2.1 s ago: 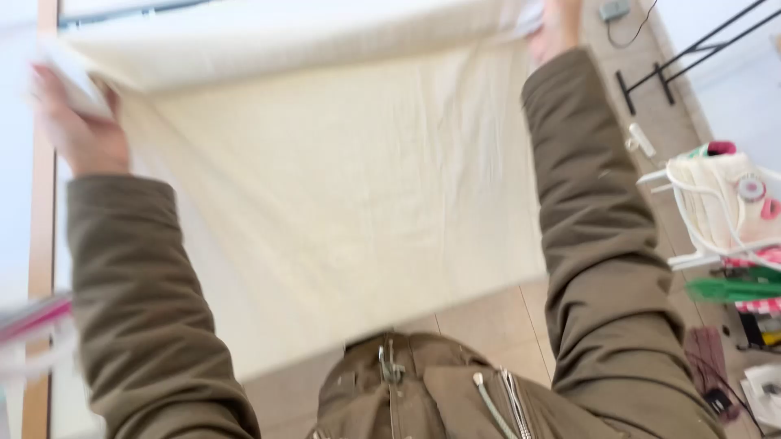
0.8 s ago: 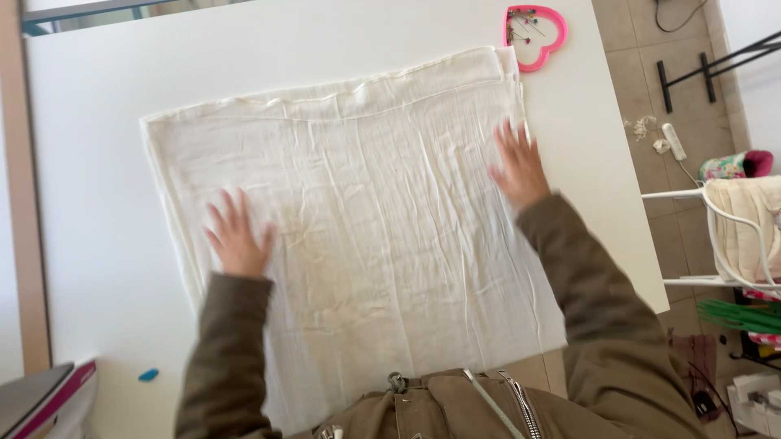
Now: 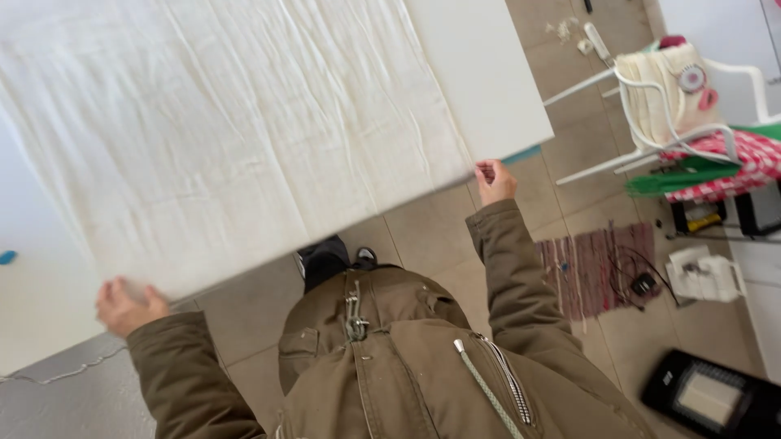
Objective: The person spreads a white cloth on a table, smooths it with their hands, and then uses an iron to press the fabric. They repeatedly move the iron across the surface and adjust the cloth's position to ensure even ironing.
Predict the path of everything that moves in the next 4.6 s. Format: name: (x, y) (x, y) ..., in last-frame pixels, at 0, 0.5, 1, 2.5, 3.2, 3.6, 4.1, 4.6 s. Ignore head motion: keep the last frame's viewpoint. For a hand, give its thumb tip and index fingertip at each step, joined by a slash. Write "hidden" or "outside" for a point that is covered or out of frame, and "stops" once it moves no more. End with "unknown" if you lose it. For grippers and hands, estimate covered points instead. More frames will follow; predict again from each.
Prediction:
white cloth: (238, 122) (250, 119) (255, 135) (259, 123) (277, 134) (274, 166) (288, 160) (292, 152)
left hand: (149, 290)/(120, 283) (141, 300)/(132, 303) (134, 304)/(131, 310) (172, 269)/(130, 260) (126, 261)/(127, 271) (124, 260)/(110, 271) (94, 223)/(87, 232) (107, 141)/(71, 119)
right hand: (475, 168)/(479, 158) (477, 174)/(486, 171) (485, 174)/(491, 174) (541, 178)/(555, 160) (483, 114)/(491, 113) (468, 113)/(477, 110) (465, 81)/(475, 77) (426, 16)/outside

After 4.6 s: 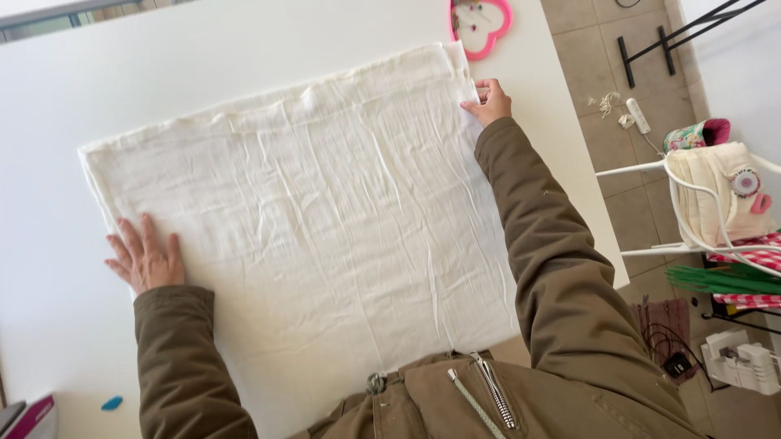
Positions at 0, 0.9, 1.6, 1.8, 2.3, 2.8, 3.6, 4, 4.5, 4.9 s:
white cloth: (336, 238) (323, 213) (323, 214) (324, 215) (323, 204) (319, 195) (321, 190) (323, 185) (313, 189) (315, 185)
pink heart-shaped pin dish: (480, 24) (480, 24) (480, 24) (480, 24) (480, 24) (485, 11) (480, 7) stops
left hand: (172, 238)/(142, 220) (308, 103)/(302, 78) (316, 87)/(306, 87) (310, 103)/(299, 92) (289, 98)/(280, 80) (284, 95)/(275, 77) (303, 73)/(289, 56) (295, 52)/(288, 54) (293, 58)/(284, 60) (270, 67)/(260, 70)
right hand: (464, 103)/(478, 88) (449, 50)/(453, 39) (444, 45)/(448, 40) (442, 49)/(441, 39) (455, 34)/(451, 19) (449, 29)/(450, 6) (427, 12)/(429, 5) (427, 12)/(431, 9) (345, 68)/(336, 39) (303, 107)/(292, 63)

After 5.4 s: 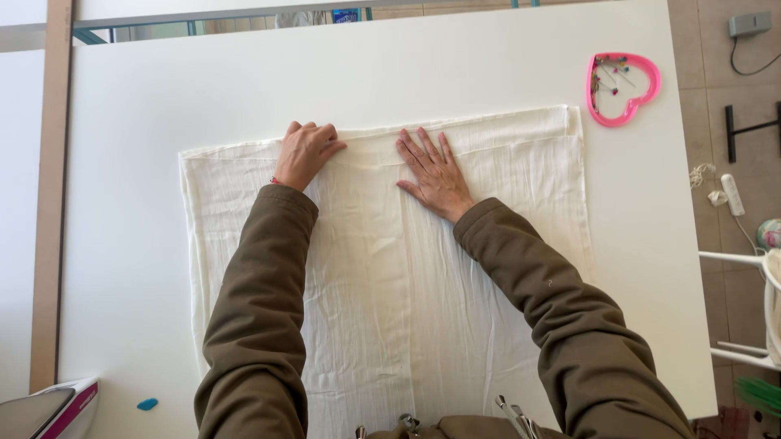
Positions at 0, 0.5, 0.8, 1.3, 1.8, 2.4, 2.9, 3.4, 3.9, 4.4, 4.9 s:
white cloth: (393, 280) (396, 279) (396, 282) (401, 284) (397, 281) (398, 284) (393, 295) (378, 336) (387, 287) (382, 204) (382, 183)
left hand: (348, 143)/(333, 144) (329, 140)/(312, 142) (309, 146)/(289, 145) (276, 142)/(260, 145) (257, 140)/(236, 147) (230, 157)/(207, 154) (195, 162)/(181, 163) (255, 281)/(224, 252) (234, 202)/(216, 175) (230, 92)/(213, 67) (239, 83)/(211, 59)
right hand: (397, 185)/(397, 140) (397, 184)/(397, 140) (396, 185)/(397, 141) (397, 185)/(397, 140) (396, 186)/(396, 142) (397, 188)/(398, 146) (395, 192)/(396, 149) (495, 274)/(513, 233) (513, 199)/(529, 160) (495, 92)/(505, 60) (497, 61)/(504, 41)

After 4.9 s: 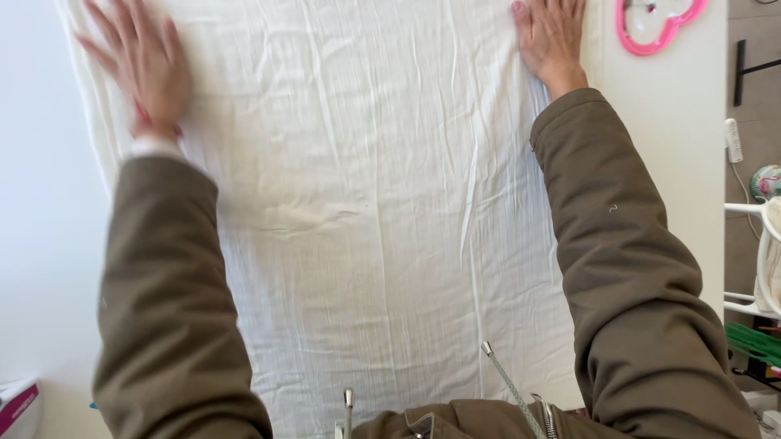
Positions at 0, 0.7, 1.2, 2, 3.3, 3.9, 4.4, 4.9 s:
white cloth: (366, 159) (312, 425) outside outside outside outside (327, 378) hidden
left hand: (170, 18)/outside (195, 258)/(152, 231) (235, 403)/(211, 376) (227, 435)/(212, 421) outside outside unknown
right hand: (515, 5)/outside (496, 298)/(517, 258) (518, 373)/(537, 341) (516, 366)/(541, 338) (556, 431)/(549, 421) outside unknown

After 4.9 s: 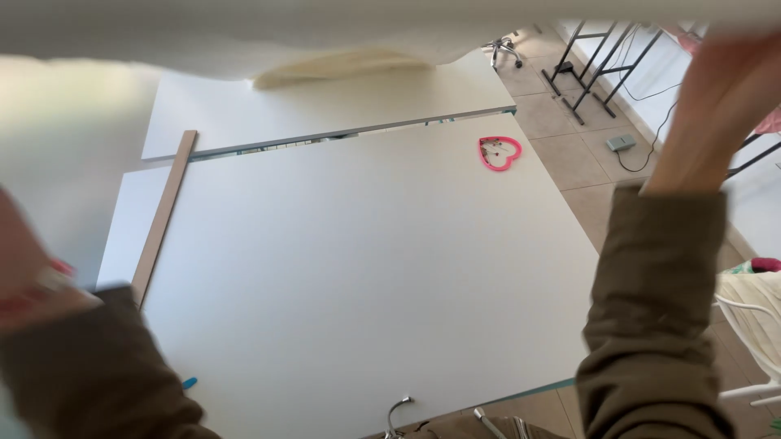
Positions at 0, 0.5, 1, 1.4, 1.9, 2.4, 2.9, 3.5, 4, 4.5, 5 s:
white cloth: (330, 37) (337, 207) (345, 266) (344, 289) (368, 277) stops
white and magenta iron: (92, 401) (92, 401) (92, 401) (92, 401) (92, 401) (92, 401) (92, 401) (167, 376) (284, 380) (291, 361) (309, 354)
right hand: (769, 40)/(742, 32) (534, 260)/(529, 266) (531, 315)/(533, 319) (536, 328)/(540, 333) (535, 342)/(542, 324) (476, 345)/(488, 315) outside/(187, 409) (216, 392)/(212, 391) (308, 380)/(313, 393) (307, 368)/(315, 379) (320, 357)/(327, 370)

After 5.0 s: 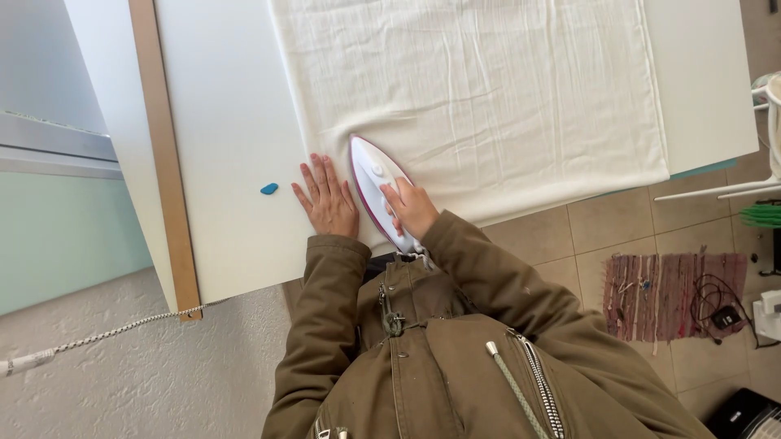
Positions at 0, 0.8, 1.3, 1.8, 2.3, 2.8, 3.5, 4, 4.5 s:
white and magenta iron: (386, 193) (428, 179) (425, 187) (427, 185) (433, 169) (446, 178) (514, 196) (471, 192) (466, 183)
left hand: (343, 180)/(323, 155) (383, 198)/(364, 163) (377, 174)/(371, 145) (379, 172)/(368, 144) (378, 172)/(366, 143) (375, 172)/(364, 144) (346, 215)/(318, 190) (415, 168)/(410, 138) (413, 171)/(407, 143)
right hand: (381, 184)/(388, 198) (429, 178)/(432, 191) (417, 179)/(424, 195) (421, 176)/(426, 192) (430, 170)/(433, 186) (442, 170)/(443, 186) (509, 192)/(502, 205) (459, 180)/(465, 196) (455, 172)/(458, 190)

